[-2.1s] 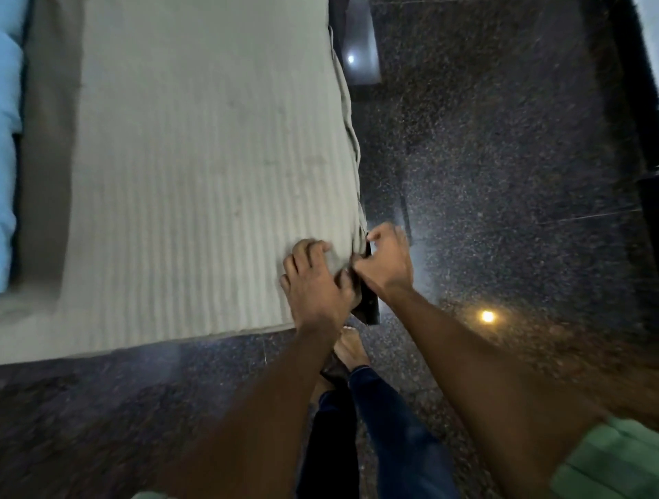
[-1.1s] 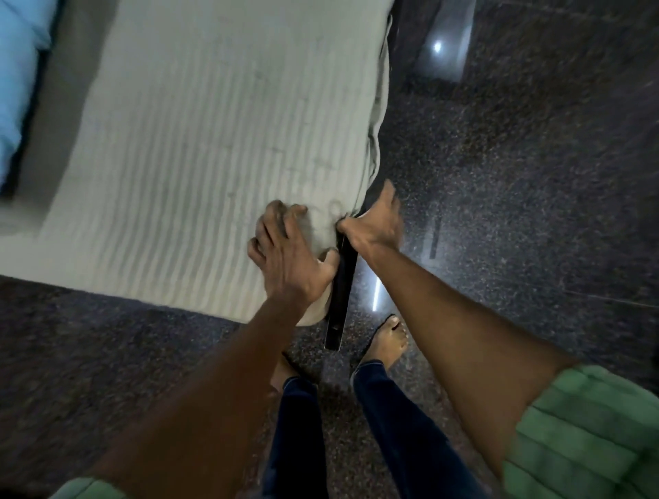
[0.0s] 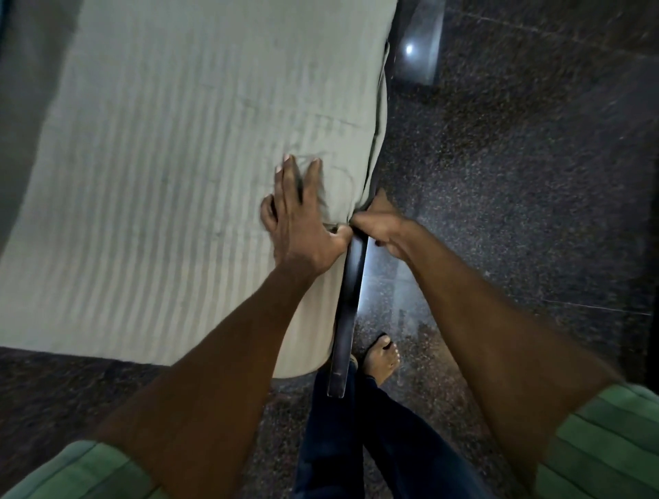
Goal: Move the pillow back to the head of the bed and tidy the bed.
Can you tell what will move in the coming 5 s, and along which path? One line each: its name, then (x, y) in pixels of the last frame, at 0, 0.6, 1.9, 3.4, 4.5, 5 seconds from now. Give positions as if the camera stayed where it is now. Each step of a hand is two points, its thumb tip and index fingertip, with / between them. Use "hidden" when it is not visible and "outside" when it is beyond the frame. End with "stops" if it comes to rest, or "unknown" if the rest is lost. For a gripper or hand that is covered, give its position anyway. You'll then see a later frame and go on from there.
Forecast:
beige striped bed sheet: (185, 180) (175, 170) (197, 108) (215, 33) outside outside
left hand: (346, 230)/(311, 161) (351, 207)/(310, 161) (365, 136)/(350, 104) (377, 24)/(371, 6) outside outside
right hand: (336, 218)/(357, 196) (350, 159)/(382, 128) (356, 129)/(359, 129) (393, 17)/(408, 6) outside outside

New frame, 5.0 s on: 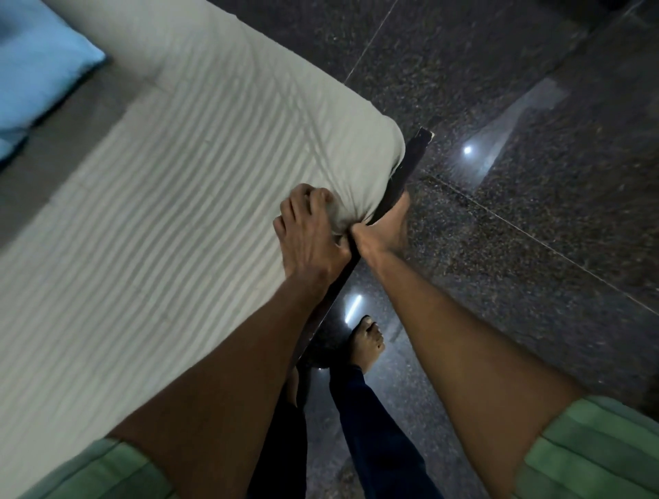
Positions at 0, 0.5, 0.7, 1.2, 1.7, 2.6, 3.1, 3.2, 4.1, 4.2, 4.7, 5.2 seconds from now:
beige striped bed sheet: (160, 211) (162, 203) (162, 206) (157, 203) (158, 211) (78, 198) stops
left hand: (344, 240)/(323, 202) (362, 218)/(340, 188) (360, 215)/(354, 182) (368, 203)/(361, 174) (365, 199)/(367, 155) (334, 239)/(333, 192) outside outside unknown
right hand: (354, 227)/(404, 192) (376, 198)/(410, 173) (377, 190)/(428, 152) (386, 155)/(396, 162) (387, 151)/(397, 139) (357, 231)/(359, 200) outside outside unknown

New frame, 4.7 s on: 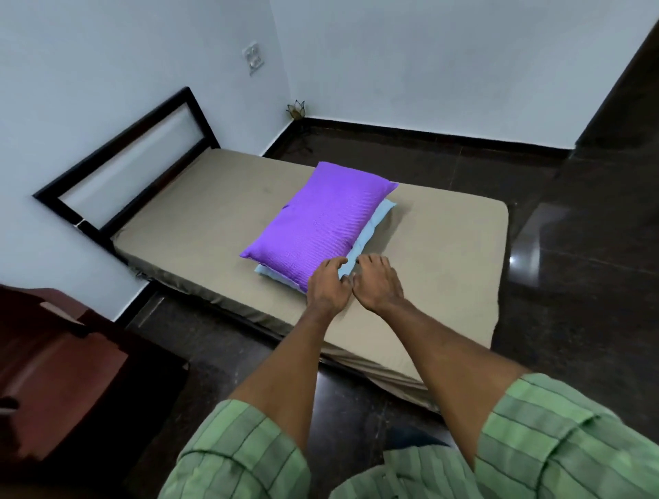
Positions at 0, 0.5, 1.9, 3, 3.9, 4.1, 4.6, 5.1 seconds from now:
purple dotted pillow: (321, 221) (321, 221) (335, 232) (175, 188) (131, 189) (140, 175) (180, 150) (207, 165)
light blue pillow: (366, 235) (366, 235) (303, 220) hidden hidden (200, 304) stops
left hand: (343, 278)/(343, 261) (282, 239)/(285, 228) (318, 243)/(300, 231) (163, 190)/(159, 184) (124, 181)/(117, 182) (134, 162)/(127, 162) (176, 136)/(178, 128) (196, 176)/(200, 172)
right hand: (356, 273)/(360, 263) (299, 228)/(307, 223) (329, 239)/(365, 243) (168, 189)/(205, 197) (140, 182)/(171, 192) (153, 167)/(182, 173) (189, 146)/(207, 147) (192, 174)/(204, 173)

